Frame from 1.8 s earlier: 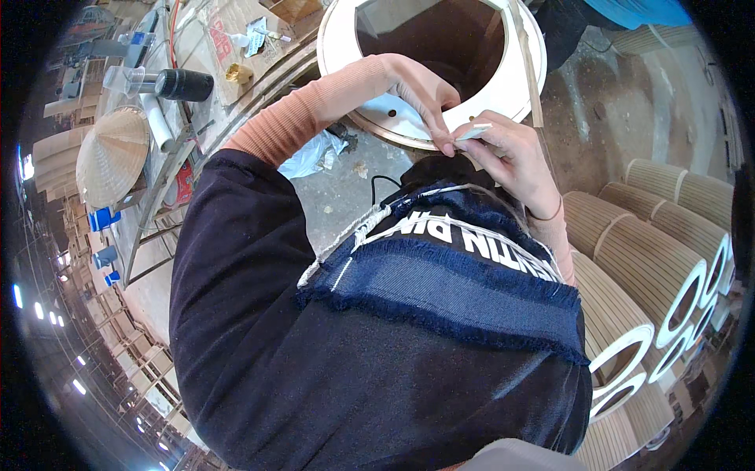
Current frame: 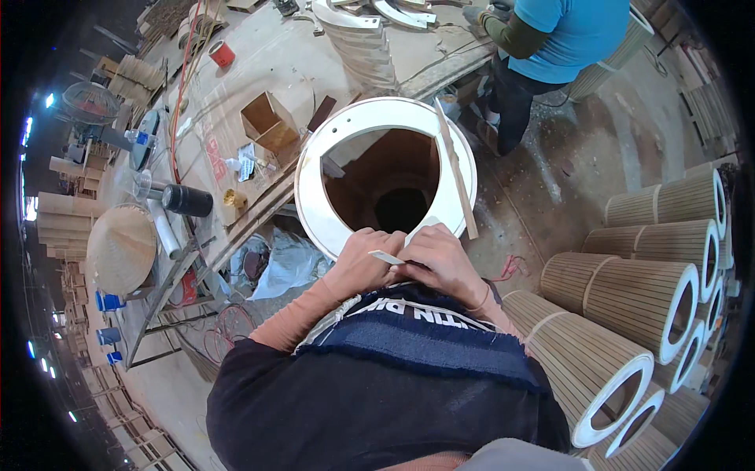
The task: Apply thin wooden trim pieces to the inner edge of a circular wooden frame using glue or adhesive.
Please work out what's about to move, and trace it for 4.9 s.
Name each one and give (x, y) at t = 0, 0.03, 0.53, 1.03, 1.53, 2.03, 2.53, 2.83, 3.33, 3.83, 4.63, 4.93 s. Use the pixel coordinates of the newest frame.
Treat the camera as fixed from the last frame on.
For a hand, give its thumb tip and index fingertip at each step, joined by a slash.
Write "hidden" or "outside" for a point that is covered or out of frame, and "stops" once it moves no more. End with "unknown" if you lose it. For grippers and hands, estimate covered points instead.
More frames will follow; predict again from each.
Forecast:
short thin pale wooden strip: (387, 258) (386, 257) (382, 231) (410, 274) (433, 313) (411, 247) (427, 196) (476, 216) (456, 233) (450, 239) (445, 255) (446, 256)
left hand: (410, 267)/(395, 248) (410, 267)/(395, 248) (404, 260)/(396, 246) (409, 270)/(392, 248) (400, 277)/(404, 238) (401, 274)/(406, 239) (411, 271)/(397, 246) (412, 260)/(407, 236) (420, 234)/(410, 236) (427, 231)/(413, 240) (412, 267)/(420, 234) (414, 257)/(418, 229)
right hand: (403, 270)/(405, 264) (402, 270)/(404, 264) (395, 264)/(402, 258) (406, 275)/(409, 269) (422, 292)/(416, 281) (410, 265)/(410, 258) (411, 231)/(414, 224) (443, 242)/(440, 233) (433, 259)/(425, 245) (430, 262)/(421, 249) (430, 265)/(422, 257) (429, 267)/(421, 259)

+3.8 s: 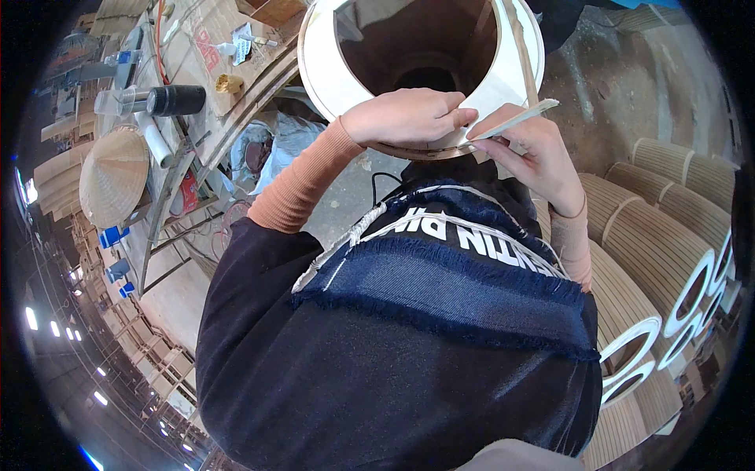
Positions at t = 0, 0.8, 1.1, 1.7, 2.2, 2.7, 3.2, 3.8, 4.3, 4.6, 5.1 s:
short thin pale wooden strip: (510, 124) (502, 144) (504, 145) (504, 146) (496, 149) (516, 122) (513, 120) (509, 113) (506, 111) (501, 130) (502, 120)
left hand: (475, 110)/(451, 121) (452, 153)/(461, 115) (455, 141)/(458, 109) (449, 150)/(462, 112) (457, 145)/(461, 109) (448, 149)/(463, 116) (436, 158)/(456, 124) (432, 150)/(451, 124) (425, 154)/(444, 115) (436, 148)/(442, 120) (437, 137)/(429, 107)

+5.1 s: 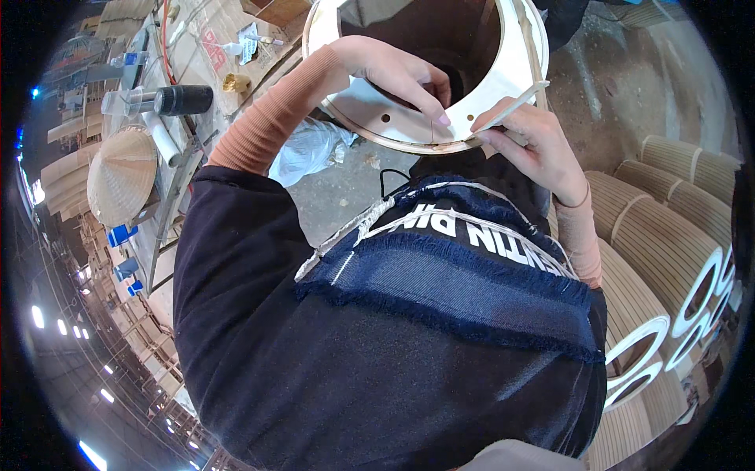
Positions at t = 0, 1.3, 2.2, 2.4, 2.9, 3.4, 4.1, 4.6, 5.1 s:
short thin pale wooden strip: (507, 112) (509, 137) (552, 137) (546, 139) (535, 166) (523, 168) (511, 150) (501, 145) (491, 137)
left hand: (443, 130)/(435, 101) (435, 143)/(444, 91) (457, 151)/(462, 114) (455, 152)/(465, 117) (455, 154)/(463, 123) (457, 153)/(458, 128) (464, 137)/(453, 115) (462, 138)/(453, 118) (453, 145)/(454, 126)
right hand: (484, 139)/(476, 124) (478, 143)/(473, 135) (495, 144)/(488, 135) (495, 143)/(489, 140) (487, 160)/(480, 144) (485, 160)/(476, 141) (489, 147)/(474, 139) (477, 155)/(470, 134) (469, 150)/(467, 128)

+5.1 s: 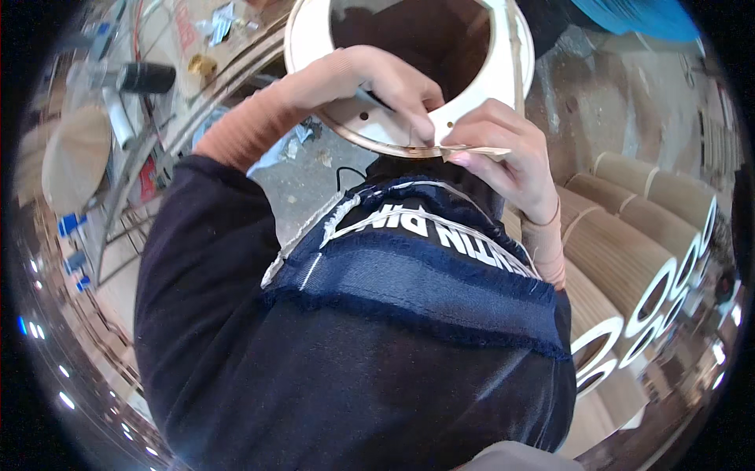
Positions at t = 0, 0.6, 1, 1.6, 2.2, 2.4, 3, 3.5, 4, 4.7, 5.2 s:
short thin pale wooden strip: (474, 150) (432, 132) (410, 124) (404, 119) (442, 138) (456, 126) (460, 87) (460, 80) (460, 82) (485, 203) (517, 227)
left hand: (426, 152)/(424, 131) (453, 155)/(427, 119) (446, 152)/(422, 121) (436, 150)/(424, 119) (409, 148)/(401, 134) (426, 148)/(404, 135) (443, 146)/(413, 135) (456, 142)/(433, 125) (449, 157)/(422, 132) (444, 118)/(425, 123) (458, 129)/(430, 116)
right hand: (451, 160)/(451, 139) (535, 157)/(509, 139) (533, 160)/(510, 145) (450, 152)/(464, 121) (406, 145)/(414, 100) (405, 141)/(420, 109) (408, 131)/(424, 107) (414, 106)/(421, 77) (449, 63)/(453, 39) (493, 172)/(474, 200) (546, 226)/(512, 233)

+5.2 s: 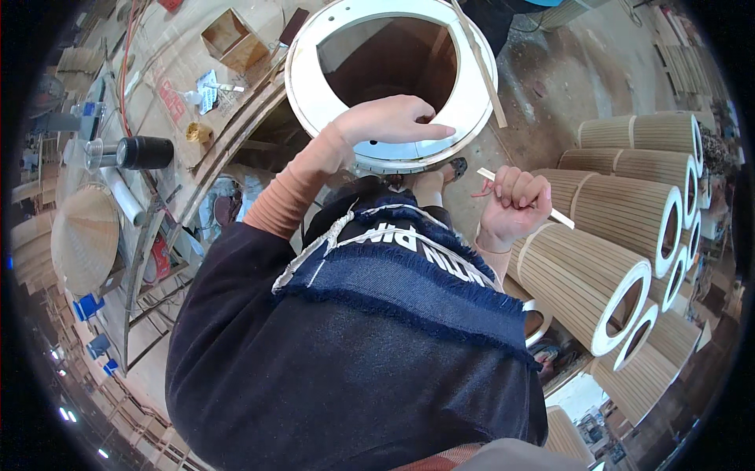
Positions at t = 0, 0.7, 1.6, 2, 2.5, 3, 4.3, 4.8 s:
short thin pale wooden strip: (526, 198) (515, 197) (521, 208) (523, 213) (515, 155) (500, 139) (481, 131) (477, 138)
left hand: (452, 132)/(424, 131) (443, 153)/(426, 147) (439, 157)/(420, 140) (430, 170)/(417, 134) (434, 165)/(418, 125) (432, 166)/(421, 125) (441, 161)/(422, 143) (434, 161)/(416, 136)
right hand: (549, 188)/(524, 206) (530, 181)/(509, 201) (534, 192)/(513, 209) (535, 196)/(514, 212) (543, 138)/(506, 158) (513, 112)/(488, 143) (489, 108)/(475, 140) (474, 122)/(464, 146)

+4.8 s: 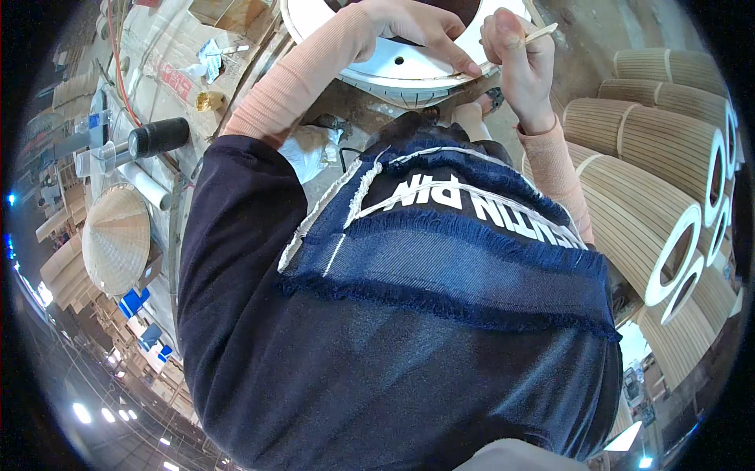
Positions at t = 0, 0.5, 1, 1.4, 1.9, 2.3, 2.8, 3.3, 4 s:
short thin pale wooden strip: (520, 44) (539, 37) (530, 41) (527, 42) (537, 33) (540, 30) (536, 33) (541, 35) (520, 38)
left hand: (472, 79)/(447, 57) (472, 77)/(447, 42) (471, 77)/(456, 54) (470, 77)/(452, 57) (464, 82)/(447, 42) (468, 70)/(448, 42) (467, 69)/(446, 45) (475, 43)/(459, 29) (482, 43)/(460, 36)
right hand: (514, 24)/(506, 55) (548, 2)/(533, 44) (508, 12)/(503, 45) (500, 19)/(484, 28) (534, 4)/(518, 41) (576, 24)/(542, 47) (554, 2)/(528, 34) (562, 18)/(531, 39) (489, 20)/(471, 3)

